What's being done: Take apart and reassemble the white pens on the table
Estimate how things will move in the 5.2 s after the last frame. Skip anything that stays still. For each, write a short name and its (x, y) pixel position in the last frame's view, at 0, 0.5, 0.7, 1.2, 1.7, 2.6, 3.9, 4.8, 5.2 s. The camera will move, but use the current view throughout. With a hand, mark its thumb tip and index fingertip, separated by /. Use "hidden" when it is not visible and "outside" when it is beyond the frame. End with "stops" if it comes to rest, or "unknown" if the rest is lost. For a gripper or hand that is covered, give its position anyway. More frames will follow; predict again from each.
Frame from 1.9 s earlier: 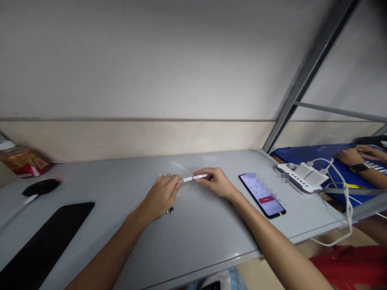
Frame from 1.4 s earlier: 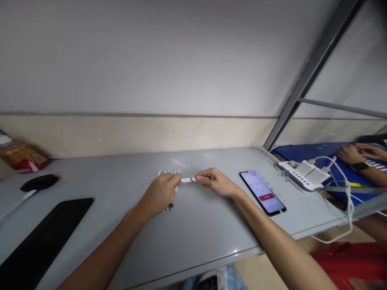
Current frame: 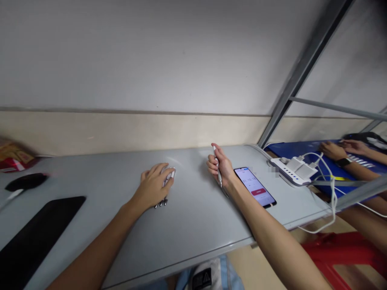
white pen with gray grip: (218, 167) (217, 167) (216, 167) (219, 164) (213, 182) (215, 183) hidden hidden hidden
white pen with gray grip: (171, 180) (171, 180) (171, 180) (171, 180) (173, 184) (175, 184) (186, 172) stops
left hand: (170, 179)/(176, 173) (170, 183)/(175, 172) (170, 183)/(175, 173) (170, 183)/(173, 173) (174, 186)/(170, 186) (176, 186)/(170, 190) (178, 177)/(180, 178) (175, 176)/(176, 180) (175, 177)/(177, 177)
right hand: (214, 150)/(212, 146) (213, 150)/(211, 146) (213, 151)/(211, 147) (214, 150)/(213, 145) (206, 167)/(205, 167) (208, 172)/(208, 169) (195, 168)/(199, 177) (193, 170)/(193, 178) (195, 175)/(194, 170)

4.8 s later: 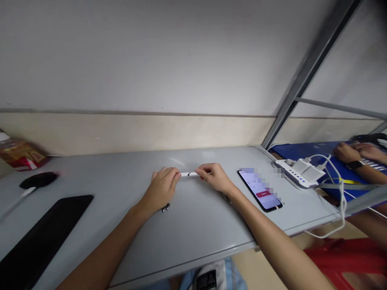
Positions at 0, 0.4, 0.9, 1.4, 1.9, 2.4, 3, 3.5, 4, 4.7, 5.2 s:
white pen with gray grip: (189, 174) (190, 174) (191, 175) (194, 171) (194, 170) (188, 173) (191, 169) (191, 168) (191, 175) (192, 173) (217, 168)
left hand: (179, 176)/(180, 180) (180, 177)/(181, 177) (180, 177)/(180, 180) (179, 175)/(180, 178) (176, 175)/(181, 175) (177, 176)/(180, 179) (177, 174)/(174, 166) (173, 168)/(175, 177) (172, 172)/(177, 172) (177, 177)/(180, 182) (176, 177)/(176, 177)
right hand: (197, 170)/(197, 178) (199, 175)/(198, 170) (198, 174)/(197, 176) (203, 173)/(198, 171) (205, 170)/(198, 167) (195, 175)/(192, 173) (200, 166)/(202, 176) (199, 166)/(200, 175) (199, 172)/(199, 183) (199, 170)/(199, 179) (217, 153)/(216, 148)

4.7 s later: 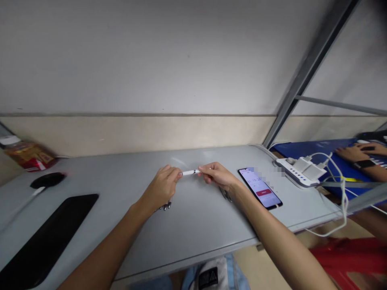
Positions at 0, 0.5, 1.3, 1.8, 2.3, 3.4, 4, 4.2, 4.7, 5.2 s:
white pen with gray grip: (193, 172) (217, 167) (218, 165) (213, 176) (216, 182) hidden hidden hidden hidden hidden
white pen with gray grip: hidden hidden hidden hidden hidden (187, 179) (190, 173) stops
left hand: (178, 176)/(181, 181) (177, 176)/(177, 176) (177, 178)/(178, 178) (179, 182)/(180, 184) (180, 182)/(181, 181) (184, 183)/(186, 181) (182, 176)/(184, 177) stops
right hand: (199, 169)/(199, 178) (217, 152)/(216, 147) (218, 151)/(217, 147) (209, 163)/(209, 160) (206, 171)/(209, 167) (197, 182)/(192, 170) (199, 167)/(202, 181) (200, 166)/(204, 181) (197, 172)/(196, 176) (198, 175)/(196, 170)

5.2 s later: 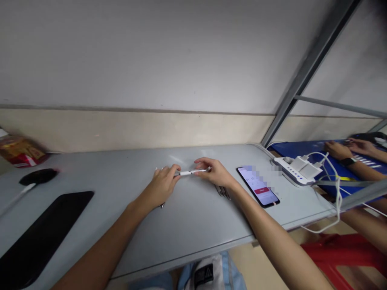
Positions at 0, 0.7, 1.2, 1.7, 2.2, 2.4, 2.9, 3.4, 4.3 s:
white pen with gray grip: (189, 172) (193, 170) (194, 169) (190, 173) (187, 170) (189, 171) (189, 172) (188, 171) (218, 164)
right hand: (197, 173)/(195, 169) (203, 171)/(198, 170) (202, 168)/(197, 167) (196, 168)/(196, 178) (199, 171)/(197, 167) (200, 166)/(199, 173) (199, 169)/(201, 177) (196, 177)/(194, 167) (218, 150)/(215, 147)

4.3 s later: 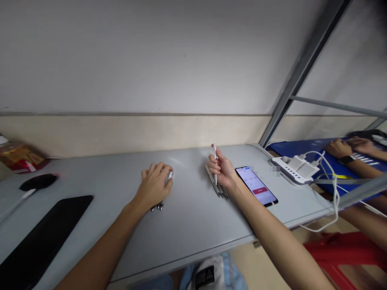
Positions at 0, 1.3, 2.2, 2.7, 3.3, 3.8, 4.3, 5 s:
white pen with gray grip: (215, 165) (214, 168) (211, 168) (205, 182) (209, 183) stops
white pen with gray grip: hidden (174, 186) (173, 186) (172, 187) (172, 187) (174, 186) (185, 175) (184, 174)
left hand: (171, 178)/(173, 174) (178, 182)/(176, 177) (177, 182)/(177, 178) (178, 183)/(178, 179) (177, 183)/(177, 180) (175, 186)/(178, 181) (181, 179)/(184, 177) (171, 177)/(173, 184)
right hand: (215, 151)/(213, 148) (214, 151)/(212, 149) (211, 153)/(206, 150) (199, 170)/(201, 167) (201, 172)/(202, 168) (206, 161)/(206, 160) (193, 175)/(190, 174) (195, 170)/(196, 178)

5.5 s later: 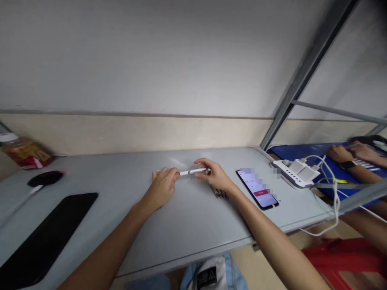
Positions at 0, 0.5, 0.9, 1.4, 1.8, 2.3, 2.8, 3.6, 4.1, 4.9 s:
white pen with gray grip: (188, 172) (189, 176) (190, 175) (198, 167) (194, 171) (190, 175) (187, 174) (185, 174) (196, 167) (214, 168)
left hand: (176, 176)/(179, 180) (176, 176)/(178, 182) (177, 175)/(178, 181) (177, 175)/(183, 173) (180, 176)/(182, 174) (180, 177)/(181, 179) (178, 176)/(180, 179) (177, 177)/(179, 181) (182, 179)/(185, 175) (167, 179)/(169, 174)
right hand: (196, 174)/(195, 168) (197, 176)/(196, 176) (197, 176)/(196, 175) (209, 169)/(204, 167) (202, 171)/(198, 169) (197, 174)/(197, 180) (198, 173)/(198, 177) (194, 180)/(192, 171) (205, 160)/(202, 162) (214, 155)/(211, 148)

